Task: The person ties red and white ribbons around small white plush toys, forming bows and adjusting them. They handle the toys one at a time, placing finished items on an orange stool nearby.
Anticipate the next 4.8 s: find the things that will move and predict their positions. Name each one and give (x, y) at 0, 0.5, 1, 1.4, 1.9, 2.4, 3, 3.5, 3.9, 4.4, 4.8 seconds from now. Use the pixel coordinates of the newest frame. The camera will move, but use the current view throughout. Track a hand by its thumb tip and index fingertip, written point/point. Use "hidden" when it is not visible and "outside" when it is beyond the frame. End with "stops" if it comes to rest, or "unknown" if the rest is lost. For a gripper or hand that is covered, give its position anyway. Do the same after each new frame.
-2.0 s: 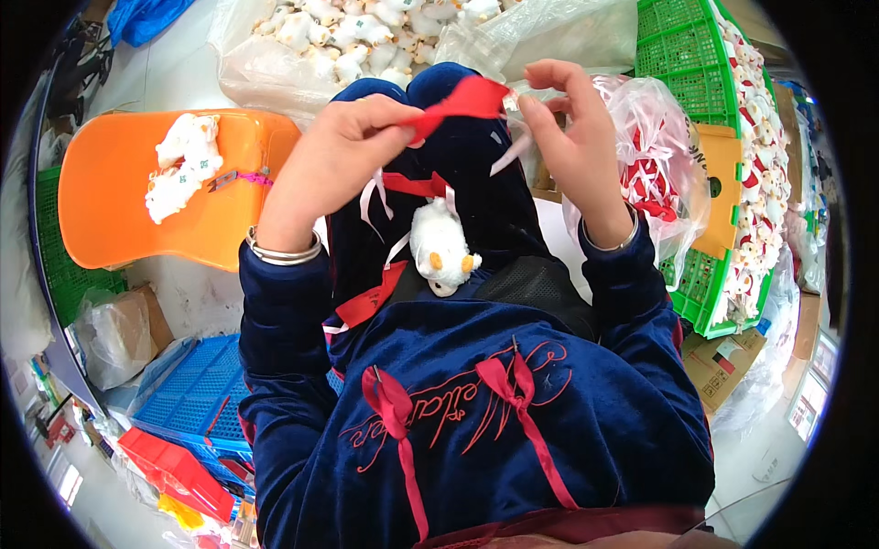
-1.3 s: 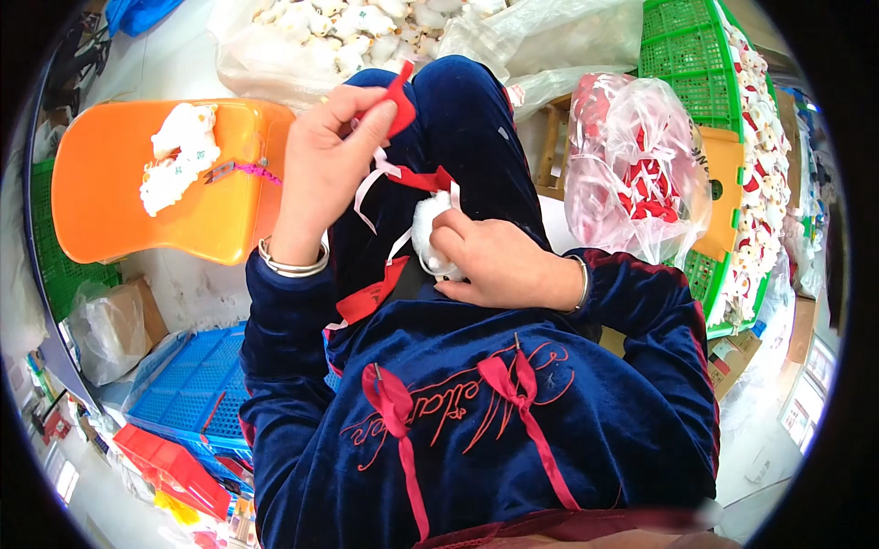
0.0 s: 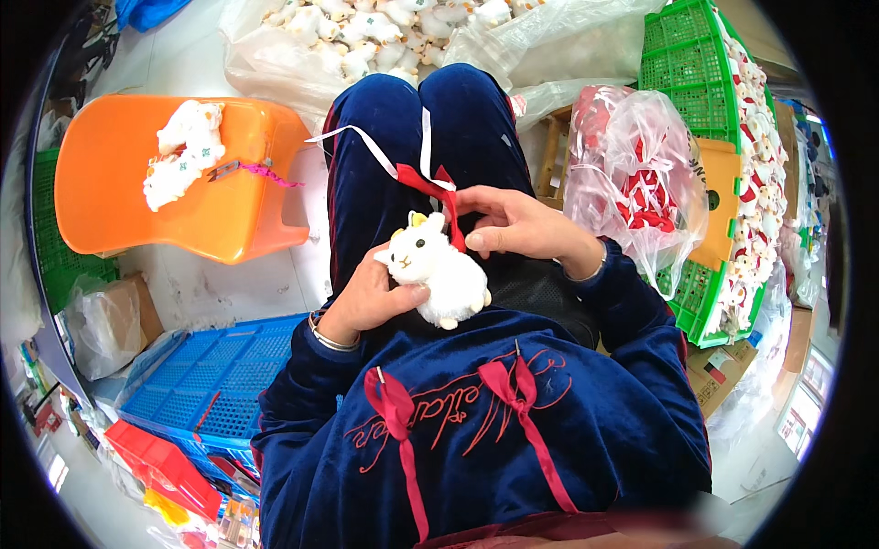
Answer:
white plush goat toy: (438, 273) (437, 281) (444, 263) (454, 264) (465, 264) (452, 262) (452, 259) (449, 256) (451, 246) (470, 254) (482, 249)
red cape with white ribbon ties: (450, 217) (466, 226) (470, 228) (480, 230) (491, 235) (480, 232) (417, 268) (420, 259) (447, 220) (444, 213) (461, 216)
left hand: (427, 291)/(438, 245) (417, 302)/(441, 251) (439, 270)/(443, 250) (451, 281)/(444, 256) (434, 279)/(434, 264) (456, 287)/(446, 265) (450, 275)/(439, 260) (431, 266)/(416, 267) (424, 233)/(424, 229) (453, 224)/(452, 226) (477, 209)/(484, 219)
right hand: (464, 235)/(443, 208) (468, 218)/(442, 192) (467, 244)/(450, 230) (475, 248)/(461, 232) (476, 278)/(458, 230) (461, 247)/(457, 244) (479, 247)/(478, 243) (473, 243)/(476, 239) (465, 218)/(464, 213) (463, 224)/(466, 218) (485, 237)/(485, 230)

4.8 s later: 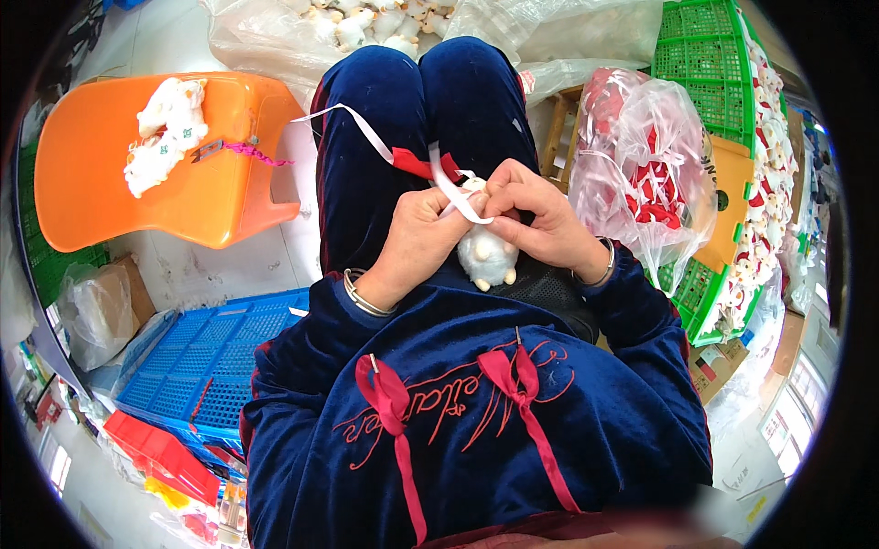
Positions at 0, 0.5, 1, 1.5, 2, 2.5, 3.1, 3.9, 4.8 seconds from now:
white plush goat toy: (485, 244) (497, 247) (493, 240) (497, 235) (452, 208) (438, 128) (435, 148) (426, 134) (406, 118)
red cape with white ribbon ties: (463, 205) (476, 202) (464, 187) (490, 193) (462, 190) (453, 119) (423, 134) (424, 117) (412, 132)
left hand: (481, 199)/(487, 208) (500, 220)/(499, 207) (483, 210)/(486, 202) (480, 206)/(483, 194) (428, 189)/(445, 171) (423, 119)/(427, 97) (429, 128)/(432, 103) (398, 134)/(397, 121) (402, 145)/(412, 138)
right hand: (488, 228)/(488, 221) (490, 210)/(488, 207) (490, 183)/(489, 179) (516, 170)/(508, 158) (490, 203)/(476, 200) (477, 140)/(469, 138) (432, 112)/(424, 99) (449, 78)/(451, 88) (417, 134)/(413, 119)

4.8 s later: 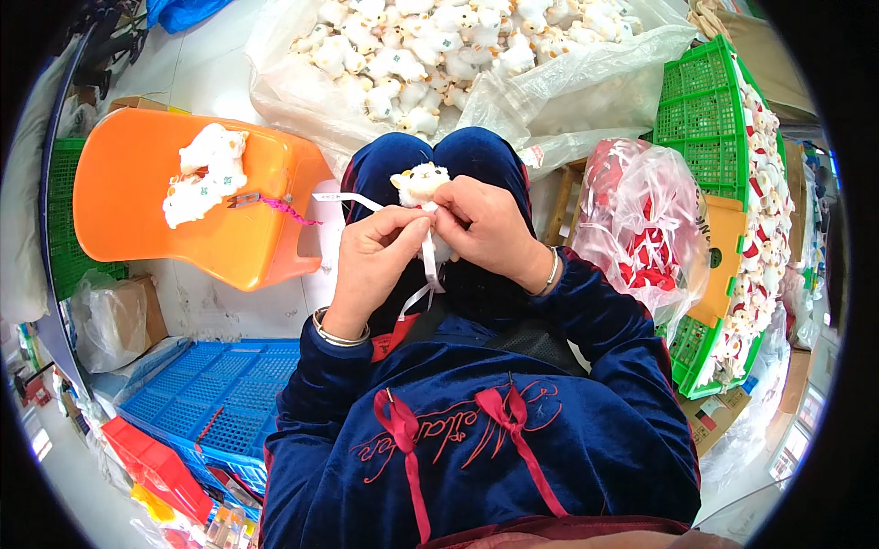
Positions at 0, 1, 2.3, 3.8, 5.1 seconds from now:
white plush goat toy: (426, 199) (440, 216) (448, 213) (456, 220) (459, 212)
red cape with white ribbon ties: (430, 211) (438, 203) (457, 198) (468, 199) (476, 196)
left hand: (421, 223)/(430, 216) (436, 214)/(433, 210) (443, 207)/(445, 196) (454, 207)/(462, 197) (456, 208)/(464, 197)
right hand: (434, 214)/(431, 200) (447, 197)/(449, 202) (468, 194)/(483, 196) (467, 185)/(465, 184) (492, 203)/(482, 205)

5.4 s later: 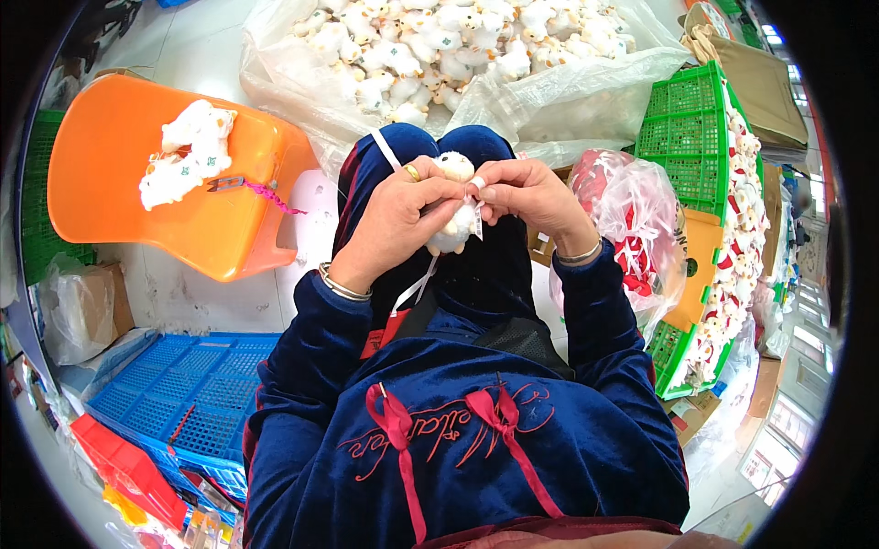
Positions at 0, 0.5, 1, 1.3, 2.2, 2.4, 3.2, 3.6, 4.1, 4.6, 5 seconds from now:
red cape with white ribbon ties: (474, 195) (472, 191) (466, 190) (461, 180) (463, 190) (462, 190) (457, 185) (453, 193) stops
left hand: (455, 205)/(463, 194) (453, 204)/(459, 193) (457, 202)/(461, 193) (461, 191)/(458, 187) (458, 186)/(454, 188) (457, 185)/(452, 187) (454, 187)/(448, 189) (449, 185)/(451, 186) (442, 183)/(442, 191) (445, 199)/(447, 192) (446, 199)/(444, 193)
right hand: (480, 191)/(468, 188) (472, 189)/(469, 182) (471, 182)/(468, 181) (471, 182)/(469, 182) (470, 194)/(469, 192) (468, 195)/(469, 192) (462, 187)/(473, 182) (460, 198)/(465, 186) (459, 202)/(463, 190) (460, 198)/(464, 187) (469, 197)/(468, 186)

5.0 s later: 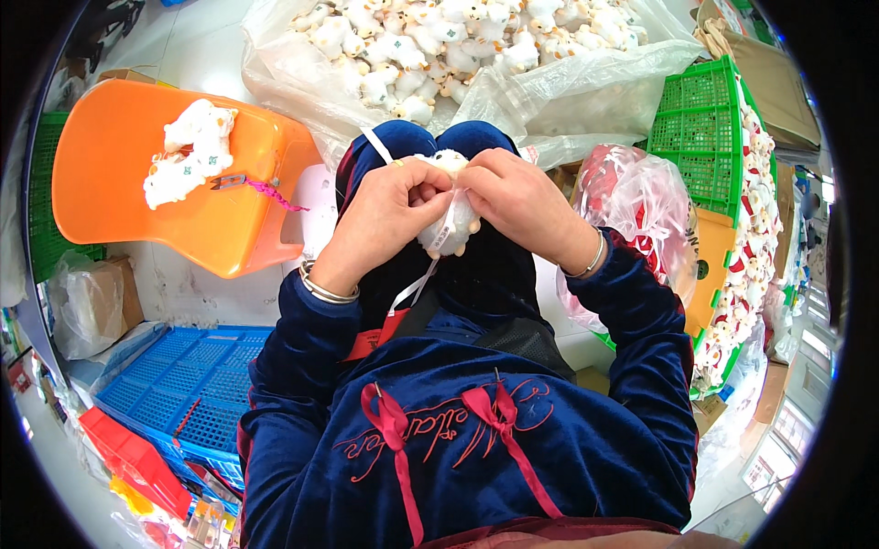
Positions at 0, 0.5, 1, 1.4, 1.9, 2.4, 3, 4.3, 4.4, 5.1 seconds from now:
right hand: (470, 196)/(469, 185) (467, 202)/(469, 194) (465, 199)/(469, 190) (466, 203)/(472, 192) (462, 204)/(469, 196) (469, 202)/(469, 185) (471, 197)/(470, 175) (469, 177)/(472, 183) stops

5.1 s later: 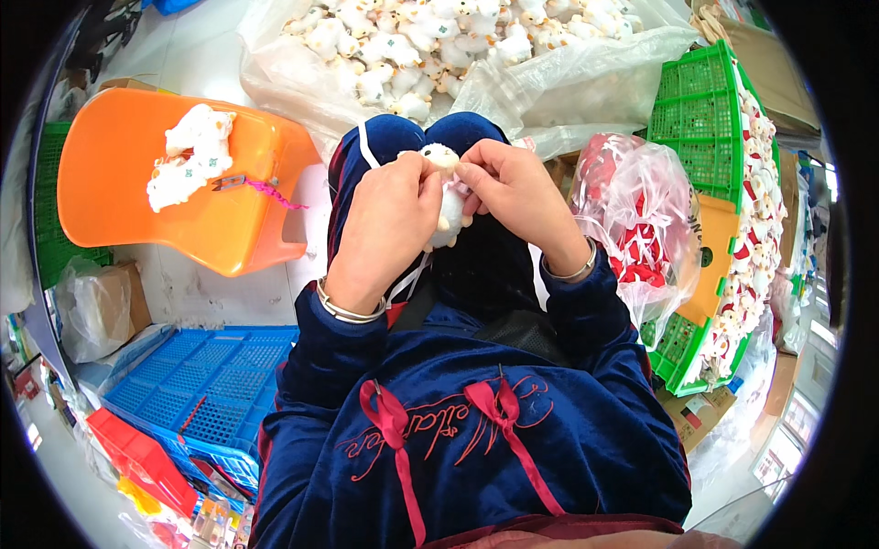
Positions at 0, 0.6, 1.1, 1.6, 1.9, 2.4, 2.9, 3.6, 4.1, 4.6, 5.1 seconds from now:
white plush goat toy: (446, 199) (436, 202) (436, 201) (435, 203) stops
red cape with white ribbon ties: (452, 184) (439, 194) (440, 193) (444, 193) (443, 190) (438, 191) (435, 192) (431, 192) (424, 197) (437, 197) (433, 208)
left hand: (436, 175)/(428, 181) (422, 186)/(419, 195) (421, 191)/(416, 199) (436, 190)/(412, 195) (427, 191)/(411, 192) (425, 197)/(421, 196) (422, 198)/(416, 201) (414, 187)/(417, 193) (419, 216)/(406, 222) (424, 195)/(413, 203) (420, 221)/(402, 227)
right hand: (458, 168)/(459, 177) (453, 174)/(451, 187) (456, 180)/(453, 191) (450, 180)/(450, 191) (454, 185)/(449, 186) (454, 187)/(449, 186) (452, 189)/(451, 187) (450, 188)/(448, 188) (451, 189)/(449, 189) (451, 185)/(452, 192) (454, 219)/(460, 226)

